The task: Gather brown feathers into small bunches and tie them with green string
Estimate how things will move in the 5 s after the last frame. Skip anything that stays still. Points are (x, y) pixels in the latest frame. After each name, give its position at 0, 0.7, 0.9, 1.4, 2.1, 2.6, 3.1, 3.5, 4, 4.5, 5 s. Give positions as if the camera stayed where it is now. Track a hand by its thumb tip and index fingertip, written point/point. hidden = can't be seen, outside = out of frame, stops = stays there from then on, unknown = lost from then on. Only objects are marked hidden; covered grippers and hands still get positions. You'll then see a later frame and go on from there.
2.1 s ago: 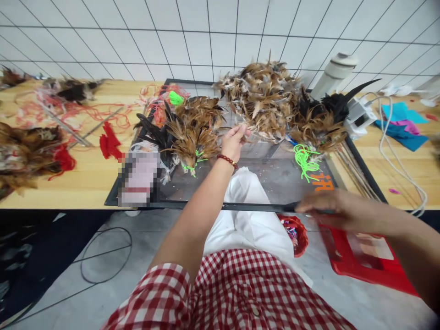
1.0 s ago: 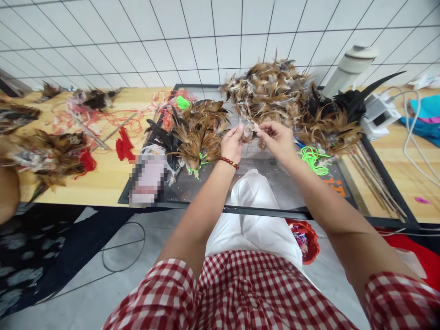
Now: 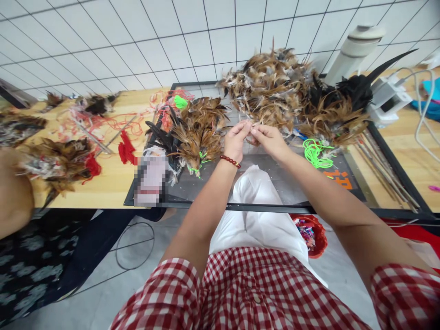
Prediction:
left hand: (249, 123)/(247, 123) (233, 114)/(237, 122) (234, 114)/(238, 125) (236, 114)/(245, 127) (249, 123)/(250, 127) (236, 121)/(239, 124) (233, 121)/(237, 122) (249, 124)/(251, 129) (255, 129)/(257, 134) (260, 128)/(261, 134) (259, 125)/(260, 131)
right hand: (250, 128)/(252, 140) (272, 114)/(273, 119) (270, 128)/(267, 128) (276, 140)/(272, 137) (247, 132)/(253, 136) (254, 134)/(258, 131) (251, 141)/(258, 140) (264, 131)/(259, 132) (263, 124)/(258, 122) (259, 123)/(262, 128) (257, 122)/(261, 126)

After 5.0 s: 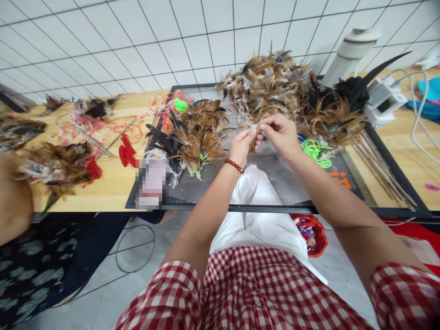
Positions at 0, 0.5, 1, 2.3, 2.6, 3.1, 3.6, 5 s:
right hand: (257, 124)/(261, 127) (259, 128)/(260, 131) (262, 120)/(268, 128) (253, 138)/(258, 138) (258, 129)/(257, 132) (259, 125)/(265, 130) (262, 121)/(263, 125) (265, 119)/(260, 115)

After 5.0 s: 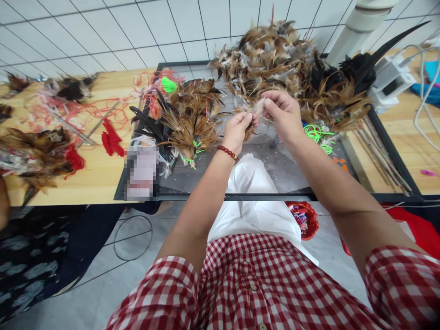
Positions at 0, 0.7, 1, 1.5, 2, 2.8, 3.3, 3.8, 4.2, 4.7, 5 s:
small bunch of brown feathers: (250, 126) (251, 131) (251, 131) (238, 121) (238, 124) (239, 129) (244, 127) (246, 129) (256, 129) (239, 130) (241, 129)
left hand: (254, 109)/(253, 117) (257, 116)/(255, 122) (262, 115)/(258, 124) (227, 102)/(233, 104) (227, 102)/(233, 106) (228, 103)/(233, 107) (243, 106)/(244, 111) (249, 107)/(249, 113) (266, 109)/(260, 125) (226, 97)/(235, 111) (234, 100)/(240, 112)
right hand: (264, 100)/(258, 97) (249, 117)/(255, 117) (257, 112)/(256, 117) (267, 97)/(272, 104) (260, 117)/(265, 116) (263, 117)/(256, 118) (251, 109)/(255, 115) (244, 116)/(252, 120) (252, 109)/(259, 118) (267, 115)/(266, 112) (267, 125)/(264, 127)

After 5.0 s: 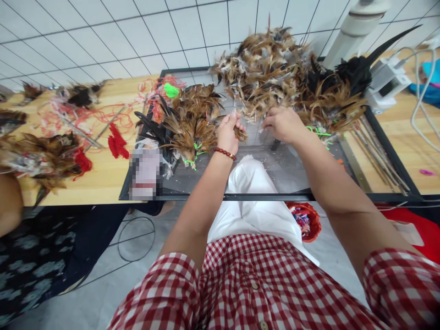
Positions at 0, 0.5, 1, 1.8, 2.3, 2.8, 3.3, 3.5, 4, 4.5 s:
small bunch of brown feathers: (240, 132) (244, 129) (247, 130) (253, 133) (250, 131) (249, 131) (282, 107) (286, 105) (254, 130) (242, 123)
left hand: (233, 104)/(239, 116) (244, 107)/(246, 115) (251, 110)/(251, 116) (258, 111)/(257, 124) (254, 111)/(254, 122) (251, 109)/(252, 122) (252, 112)/(252, 123) (245, 113)/(239, 110) (260, 111)/(257, 124) (242, 104)/(246, 115)
right hand: (266, 127)/(263, 129) (239, 117)/(249, 123) (241, 121)/(252, 126) (249, 110)/(254, 120) (249, 117)/(245, 115) (254, 119)/(245, 110) (309, 76)/(292, 90) (310, 70)/(296, 86) (254, 110)/(259, 115) (268, 127)/(272, 128)

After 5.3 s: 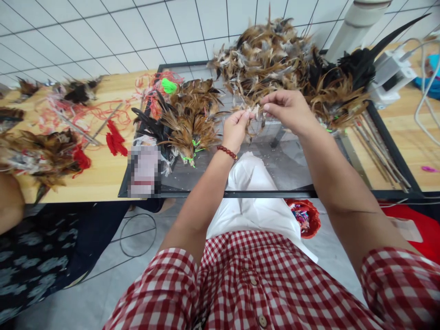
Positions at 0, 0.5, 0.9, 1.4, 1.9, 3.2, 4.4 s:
small bunch of brown feathers: (250, 123) (250, 126) (252, 126) (245, 128) (236, 123) (250, 129) (235, 128)
left hand: (253, 106)/(253, 115) (254, 107)/(253, 117) (258, 110)/(255, 120) (248, 103)/(247, 116) (235, 104)/(239, 113) (248, 108)/(251, 114) (230, 100)/(234, 111)
right hand: (257, 107)/(259, 105) (255, 111)/(259, 114) (253, 108)/(257, 112) (255, 112)/(259, 115) (271, 129)/(265, 127) (245, 113)/(252, 117) (250, 128)/(254, 126)

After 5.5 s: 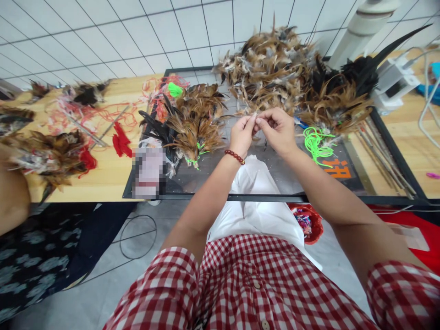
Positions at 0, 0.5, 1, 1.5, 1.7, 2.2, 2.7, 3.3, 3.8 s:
small bunch of brown feathers: (255, 128) (259, 134) (243, 134) (240, 132) (239, 133) (238, 133) (239, 135) (246, 127) (250, 127)
left hand: (258, 111)/(255, 124) (267, 121)/(264, 131) (242, 108)/(243, 120) (233, 106)/(238, 114) (233, 106)/(236, 117) (227, 114)/(232, 120) (229, 116)/(234, 120) (241, 111)/(244, 119) (247, 108)/(250, 117)
right hand: (254, 118)/(256, 121) (261, 120)/(261, 123) (267, 143)/(263, 143) (276, 128)/(263, 122) (282, 132)/(270, 131) (248, 123)/(236, 119) (266, 118)/(260, 116) (249, 111)/(253, 120) (249, 115)/(255, 118)

